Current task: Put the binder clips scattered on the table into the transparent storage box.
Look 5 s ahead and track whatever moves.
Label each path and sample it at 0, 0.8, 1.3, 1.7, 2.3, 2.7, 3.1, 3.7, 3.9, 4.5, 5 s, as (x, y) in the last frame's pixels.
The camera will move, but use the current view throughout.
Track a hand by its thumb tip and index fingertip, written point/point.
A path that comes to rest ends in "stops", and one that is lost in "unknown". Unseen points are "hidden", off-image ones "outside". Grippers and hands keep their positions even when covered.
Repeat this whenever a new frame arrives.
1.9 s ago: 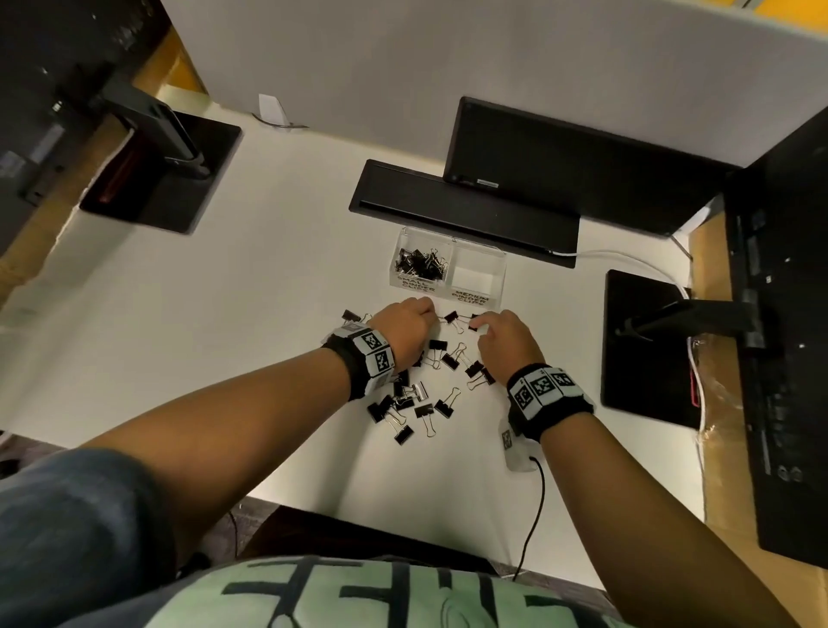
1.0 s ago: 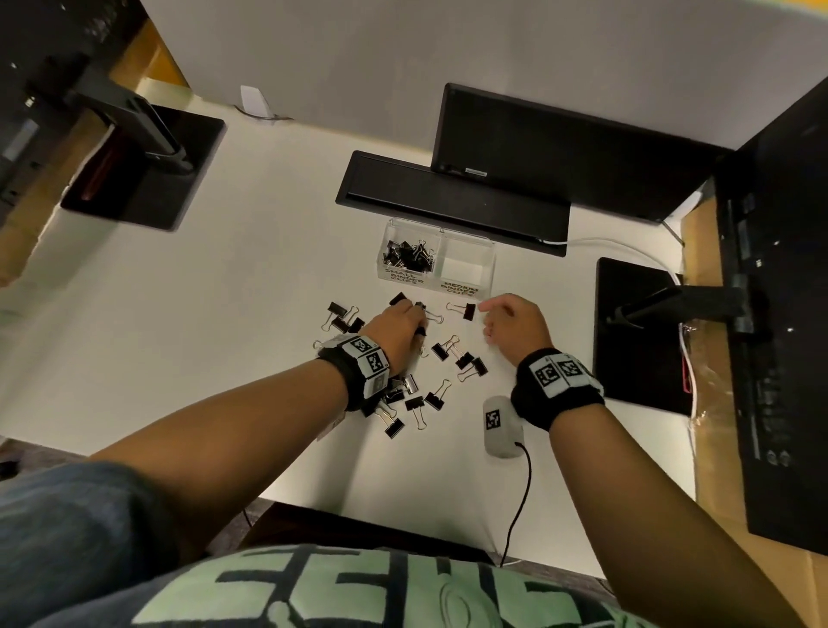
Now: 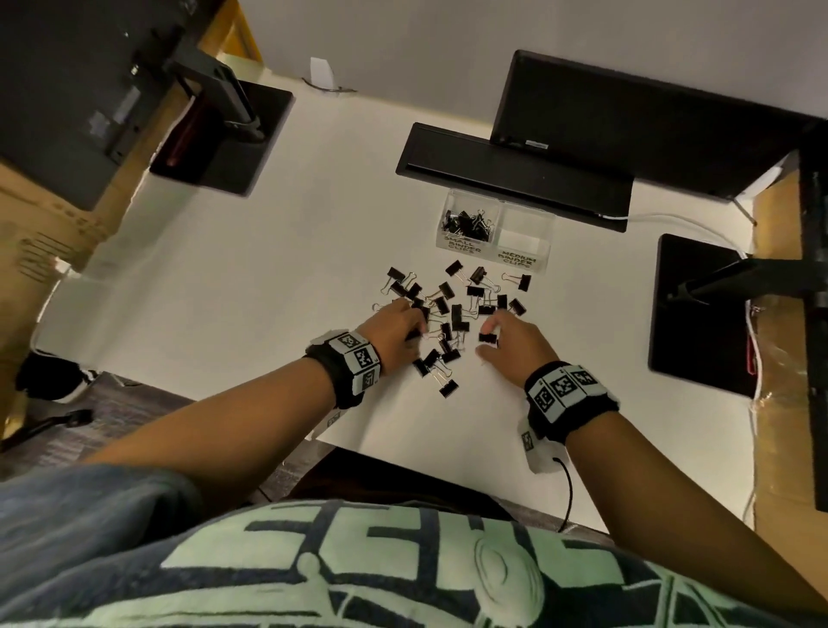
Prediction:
black binder clip: hidden hidden hidden hidden hidden hidden (455, 354) (464, 352) (482, 342) (551, 215) (518, 239)
black binder clip: hidden hidden (412, 339) (412, 339) (412, 339) (412, 340) (417, 340) (454, 272) (504, 235) stops
left hand: (414, 343)/(424, 331) (432, 341)/(441, 320) (414, 325)/(407, 290) (395, 315)/(397, 302) (410, 314)/(409, 304) (411, 346)/(418, 323) (417, 342)/(428, 330) (461, 274)/(464, 273) (510, 236)/(511, 233) (526, 232)/(537, 210) (452, 348)/(459, 335)
right hand: (478, 344)/(485, 333) (450, 317)/(455, 325) (478, 192)/(475, 203) (471, 207)/(461, 196) (437, 309)/(427, 296) (426, 326)/(423, 313) (469, 302)/(455, 318) (461, 358)/(470, 347) (480, 346)/(485, 337) (551, 215)/(540, 208) (530, 232)/(514, 234)

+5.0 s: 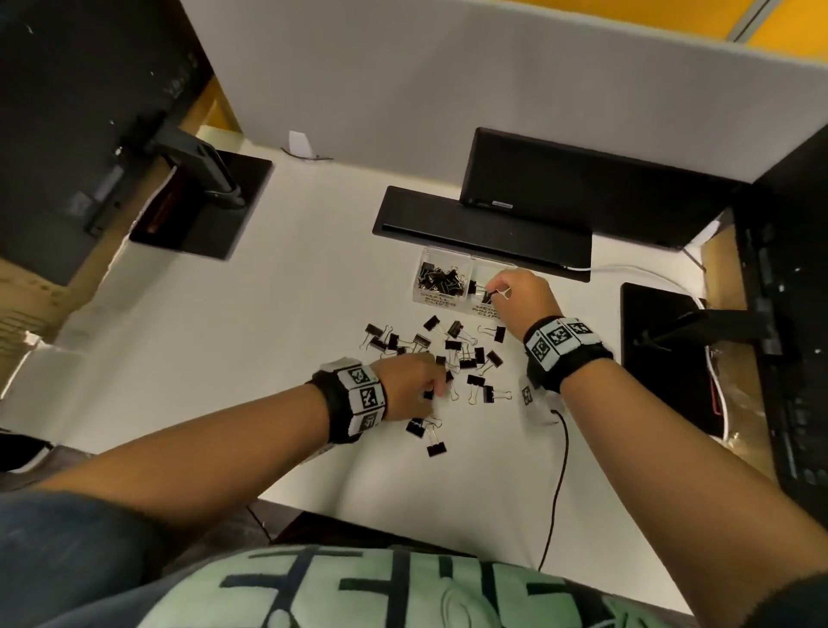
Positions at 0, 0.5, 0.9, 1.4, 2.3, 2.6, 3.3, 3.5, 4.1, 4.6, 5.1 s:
black binder clip: (480, 355) (480, 355) (480, 355) (480, 355) (480, 355) (480, 355) (473, 364) (479, 363) (530, 309) (504, 284) hidden
black binder clip: (436, 449) (442, 442) (476, 418) (491, 398) (507, 265) hidden hidden hidden hidden hidden hidden
black binder clip: (489, 394) (489, 394) (489, 395) (488, 396) (507, 266) (485, 285) hidden hidden hidden hidden hidden
black binder clip: (475, 381) (475, 381) (475, 381) (475, 381) (475, 381) (475, 381) (475, 381) (475, 381) (475, 381) (475, 381) (479, 398)
black binder clip: (415, 429) (416, 422) (419, 420) (422, 406) (435, 401) stops
left hand: (432, 406)/(439, 392) (415, 427)/(422, 410) (414, 426)/(424, 401) (416, 411)/(407, 379) (420, 382)/(420, 366) (419, 379)/(426, 368) (406, 383)/(418, 376) (413, 375)/(421, 373) (499, 283)/(501, 277) (466, 307)/(479, 301) (433, 405)/(445, 395)
right hand: (500, 290)/(486, 292) (428, 444)/(439, 436) (476, 428)/(467, 413) (484, 404)/(481, 386) (505, 268)/(504, 257) (493, 281)/(488, 274) (474, 364)/(465, 360) (480, 364)/(470, 361) (531, 311)/(522, 301) (511, 282)/(495, 278) (488, 405)/(469, 388)

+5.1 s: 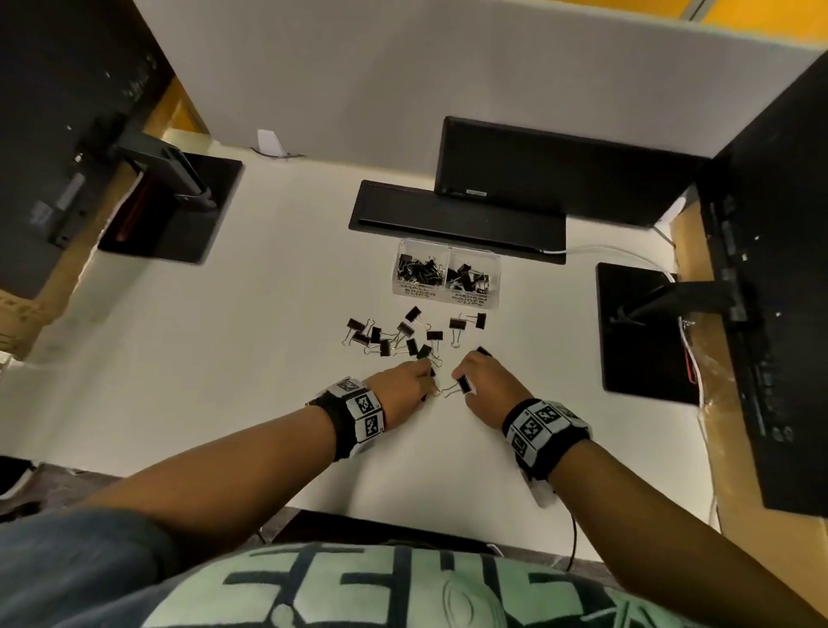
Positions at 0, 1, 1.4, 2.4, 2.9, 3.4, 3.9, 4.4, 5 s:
black binder clip: (480, 321) (480, 321) (480, 321) (483, 331) (459, 323) (461, 337) (491, 285) hidden hidden
black binder clip: (458, 325) (458, 325) (458, 325) (458, 325) (458, 325) (458, 325) (458, 325) (458, 325) (464, 348)
black binder clip: (435, 335) (435, 335) (435, 335) (435, 335) hidden hidden hidden (423, 340) (462, 264)
left hand: (418, 395)/(430, 384) (413, 374)/(424, 365) (410, 370)/(427, 360) (481, 256)/(481, 250) (441, 315)/(446, 307) (418, 352)/(438, 344) (434, 341)/(433, 332) (419, 345)/(430, 349) (466, 264)/(471, 262)
right hand: (473, 391)/(454, 376) (480, 367)/(472, 363) (469, 353)/(466, 351) (488, 343)/(480, 327) (460, 326)/(460, 301) (461, 342)/(461, 330) (488, 278)/(481, 287) (460, 286)/(447, 289) (458, 356)/(462, 344)

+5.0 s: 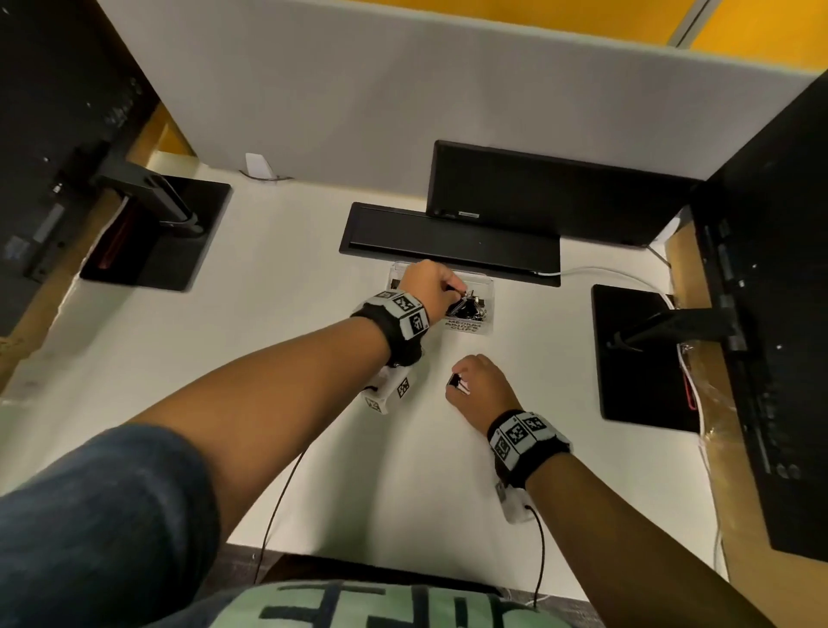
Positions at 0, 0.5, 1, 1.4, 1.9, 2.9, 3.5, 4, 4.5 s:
black binder clip: (457, 381) (488, 298) hidden hidden hidden hidden hidden hidden hidden
black binder clip: (405, 341) (405, 341) (405, 341) (405, 341) (405, 341) (405, 341) (405, 341) (405, 341) (395, 357)
black binder clip: hidden hidden hidden (354, 371) (347, 370) (414, 312) hidden hidden hidden
black binder clip: (395, 356) (395, 356) (395, 356) (395, 356) (393, 361) (427, 379) (511, 305) hidden hidden
left hand: (458, 292)/(463, 289) (451, 303)/(461, 292) (349, 348)/(363, 331) (347, 372)/(363, 351) (337, 373)/(351, 363) (408, 308)/(422, 303) (454, 307)/(470, 297) (373, 380)/(382, 364) (355, 400)/(363, 390)
right hand: (452, 385)/(455, 372) (482, 300)/(479, 288) (394, 361)/(385, 348) (398, 385)/(390, 370) (398, 363)/(392, 353) (430, 378)/(420, 378) (500, 307)/(496, 300) (411, 326)/(395, 320) (395, 360)/(386, 353)

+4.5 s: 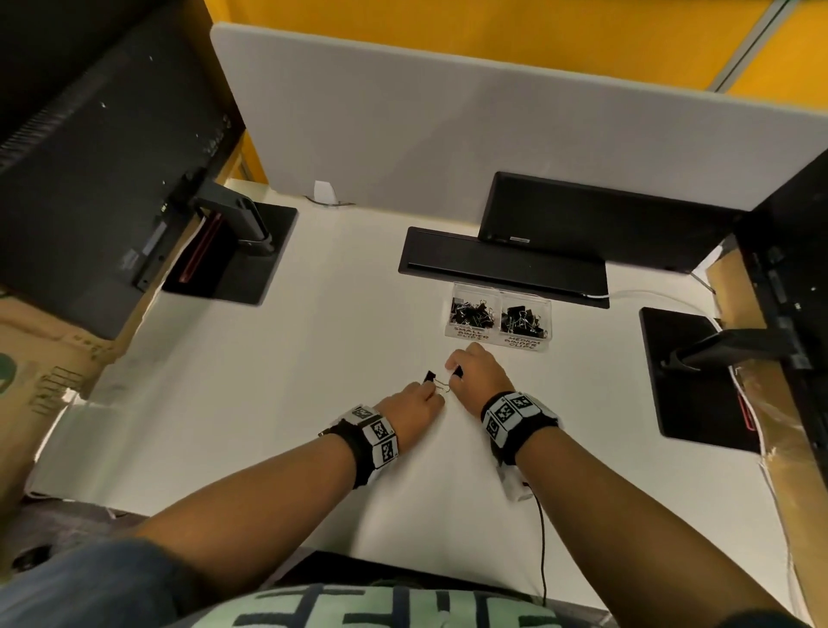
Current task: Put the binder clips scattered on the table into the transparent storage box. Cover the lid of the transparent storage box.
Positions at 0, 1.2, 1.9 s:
black binder clip: (457, 372) (567, 313) hidden
black binder clip: (430, 377) (528, 320) hidden
left hand: (422, 411)/(427, 402) (530, 316)/(536, 312) (460, 282)/(448, 276)
right hand: (459, 374)/(449, 367) (563, 315)/(561, 301) (537, 312)/(524, 302)

